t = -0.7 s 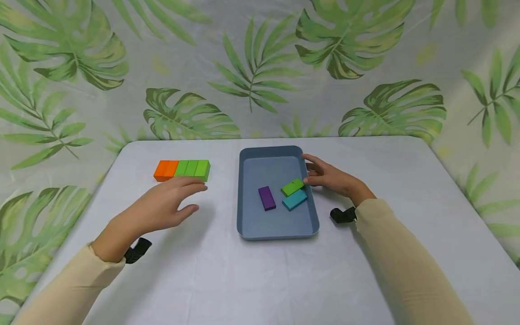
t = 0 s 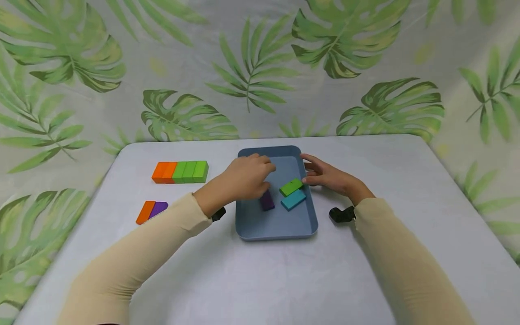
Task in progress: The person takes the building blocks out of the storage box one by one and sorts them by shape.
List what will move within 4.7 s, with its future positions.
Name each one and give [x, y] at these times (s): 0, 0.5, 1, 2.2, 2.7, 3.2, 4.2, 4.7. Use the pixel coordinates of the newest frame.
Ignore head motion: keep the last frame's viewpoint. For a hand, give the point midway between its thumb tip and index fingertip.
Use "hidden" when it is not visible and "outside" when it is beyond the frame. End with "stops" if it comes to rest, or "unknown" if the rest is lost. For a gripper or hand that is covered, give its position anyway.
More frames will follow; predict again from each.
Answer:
dark purple rectangular block: [266, 200] [267, 202] [267, 205] [254, 155] [207, 164] [166, 194] [171, 207] [171, 210]
left hand: [274, 179] [276, 189] [270, 199] [261, 157] [213, 163] [174, 194] [179, 207] [179, 209]

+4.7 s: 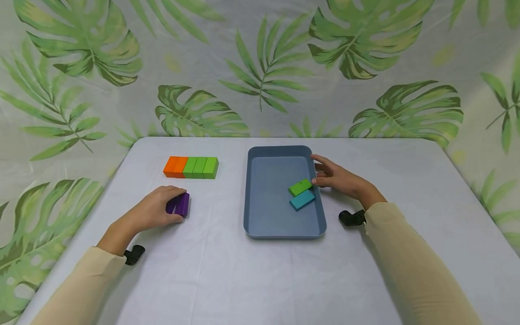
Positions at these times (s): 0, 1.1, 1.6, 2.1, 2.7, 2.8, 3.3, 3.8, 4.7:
left hand: [189, 204] [186, 205] [186, 207] [189, 200] [228, 181] [245, 178] [292, 170] [306, 184] [303, 187]

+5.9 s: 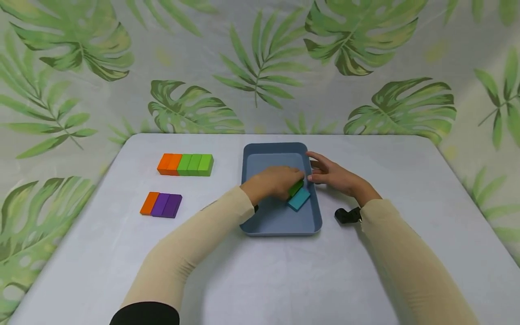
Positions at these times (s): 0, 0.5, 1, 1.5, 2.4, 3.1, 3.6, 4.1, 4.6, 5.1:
green rectangular block: [296, 188] [291, 187] [286, 182] [270, 178] [222, 180] [194, 191] [182, 194] [187, 200] [185, 203] [184, 204]
left hand: [299, 187] [298, 185] [294, 183] [278, 180] [231, 180] [202, 191] [190, 192] [196, 199] [194, 203] [192, 205]

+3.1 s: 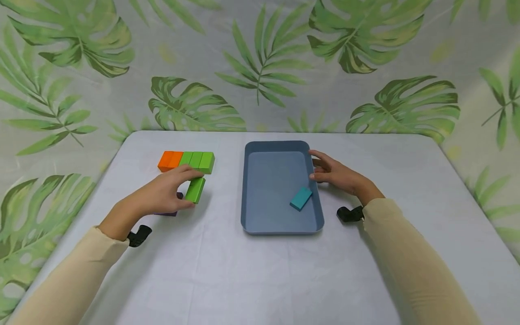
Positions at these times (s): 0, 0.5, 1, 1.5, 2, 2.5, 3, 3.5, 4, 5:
green rectangular block: [195, 190] [183, 193] [188, 198] [186, 201] stops
left hand: [204, 190] [191, 190] [197, 197] [195, 201] [193, 203] [193, 203] [209, 183] [270, 178] [297, 182] [305, 199]

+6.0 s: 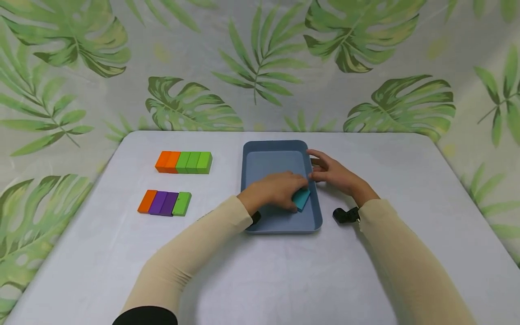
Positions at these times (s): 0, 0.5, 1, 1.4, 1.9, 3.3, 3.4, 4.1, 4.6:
teal rectangular block: [301, 199] [299, 189] [245, 178] [200, 185] [194, 188] [196, 200] stops
left hand: [305, 198] [305, 189] [253, 180] [207, 186] [201, 188] [202, 199] stops

